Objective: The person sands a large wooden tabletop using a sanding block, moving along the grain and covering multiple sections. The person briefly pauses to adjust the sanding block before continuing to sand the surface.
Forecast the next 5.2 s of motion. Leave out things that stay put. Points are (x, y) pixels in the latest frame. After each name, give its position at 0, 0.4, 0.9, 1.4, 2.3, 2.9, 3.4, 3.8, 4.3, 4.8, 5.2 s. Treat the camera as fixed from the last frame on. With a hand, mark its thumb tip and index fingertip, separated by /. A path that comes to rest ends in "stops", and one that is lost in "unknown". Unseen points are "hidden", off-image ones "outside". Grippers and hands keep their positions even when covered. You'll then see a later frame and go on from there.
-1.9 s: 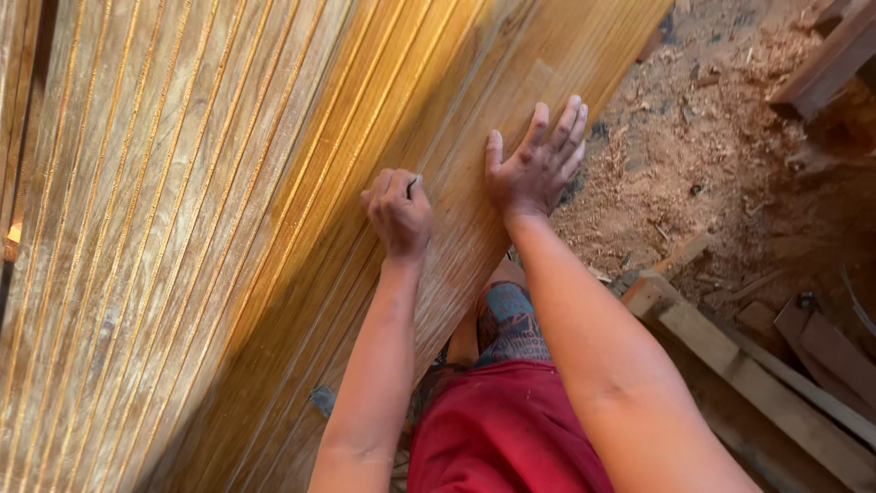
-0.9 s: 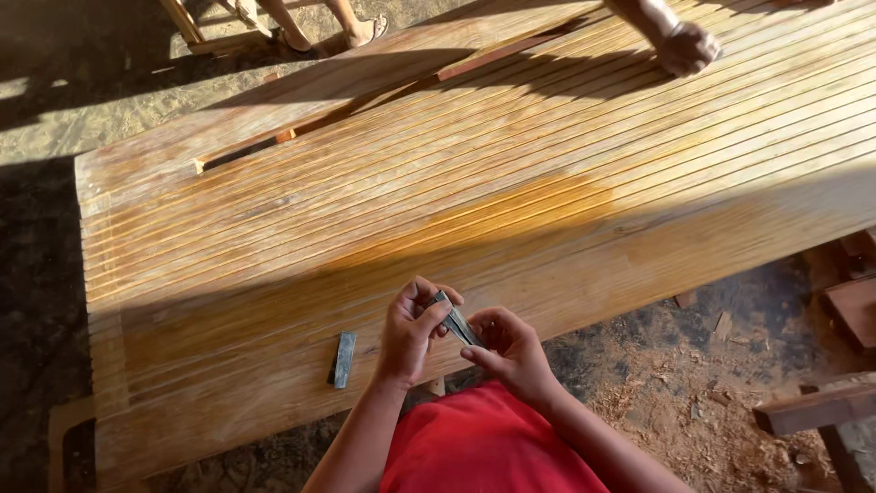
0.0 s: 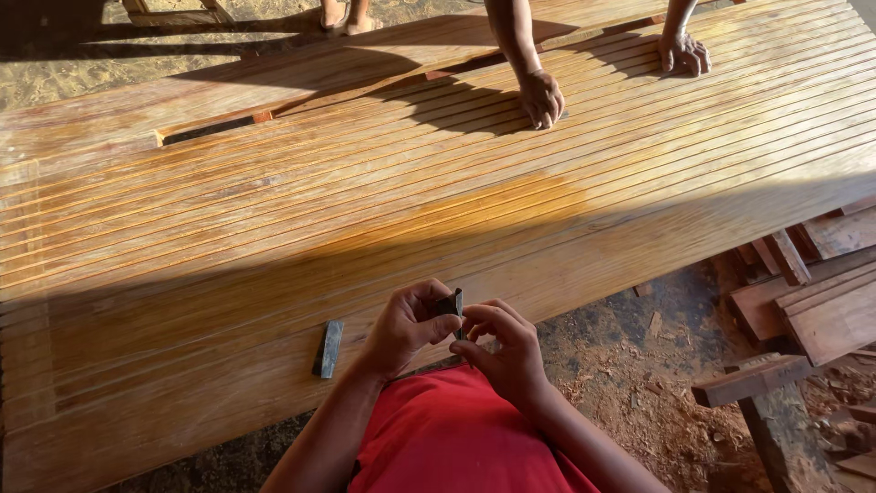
folded dark grey sandpaper: (453, 310) (459, 328) (449, 336) (456, 329) (464, 326) (467, 335) (463, 340) (464, 339) (461, 342) (452, 345) (461, 349)
left hand: (457, 321)/(451, 315) (456, 317)/(453, 312) (442, 323)/(441, 315) (441, 325)/(451, 306) (433, 318)/(440, 320) (439, 312)/(450, 323) (453, 336)/(447, 336) (444, 337)/(450, 333) (427, 344)/(440, 341) (430, 351)/(440, 333) (454, 353)/(459, 345)
right hand: (455, 345)/(464, 313) (461, 338)/(472, 310) (461, 340)/(453, 323) (466, 326)/(465, 317) (486, 337)/(473, 309) (488, 339)/(475, 325) (474, 345)/(470, 337) (486, 349)/(472, 334) (510, 344)/(483, 340) (473, 351)/(467, 343) (465, 355)/(462, 349)

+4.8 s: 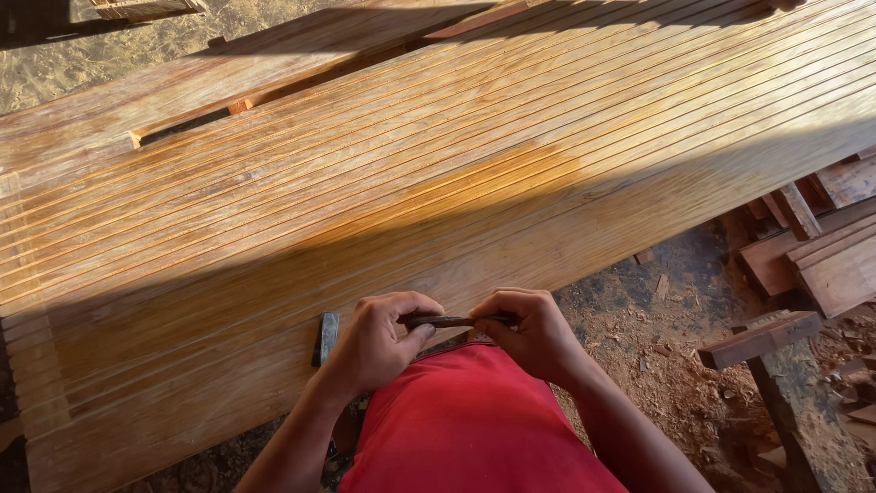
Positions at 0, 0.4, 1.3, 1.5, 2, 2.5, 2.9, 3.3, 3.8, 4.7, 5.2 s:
folded dark grey sandpaper: (454, 322) (464, 326) (457, 323) (475, 321) (487, 308) (491, 275) (503, 240) (515, 247) (513, 267) (506, 261) (515, 256)
left hand: (432, 330)/(441, 310) (456, 333)/(462, 323) (454, 333)/(453, 308) (468, 320)/(471, 308) (497, 308)/(499, 302) (492, 273)/(488, 273) (505, 242)/(502, 241) (516, 251)/(514, 249) (519, 263)/(519, 263) (511, 258)/(510, 260) (520, 254)/(518, 254)
right hand: (478, 326)/(471, 318) (468, 332)/(465, 326) (469, 313)/(476, 327) (480, 302)/(482, 317) (497, 312)/(496, 319) (514, 260)/(511, 261) (586, 232)/(615, 226) (591, 234)/(620, 228) (589, 251)/(618, 246) (576, 254)/(603, 250) (572, 255)/(599, 252)

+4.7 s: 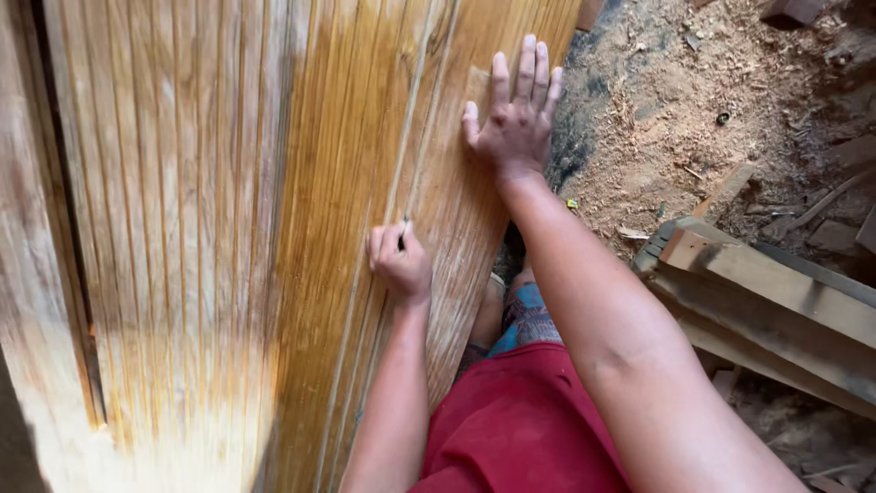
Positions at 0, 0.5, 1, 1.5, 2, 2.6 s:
folded dark grey sandpaper: (402, 234) (404, 220) (406, 194) (403, 187) (399, 220) (409, 155)
left hand: (405, 223)/(405, 227) (409, 207)/(406, 212) (410, 193)/(408, 200) (409, 187)/(406, 191) (404, 201)/(401, 205) (417, 155)/(416, 162)

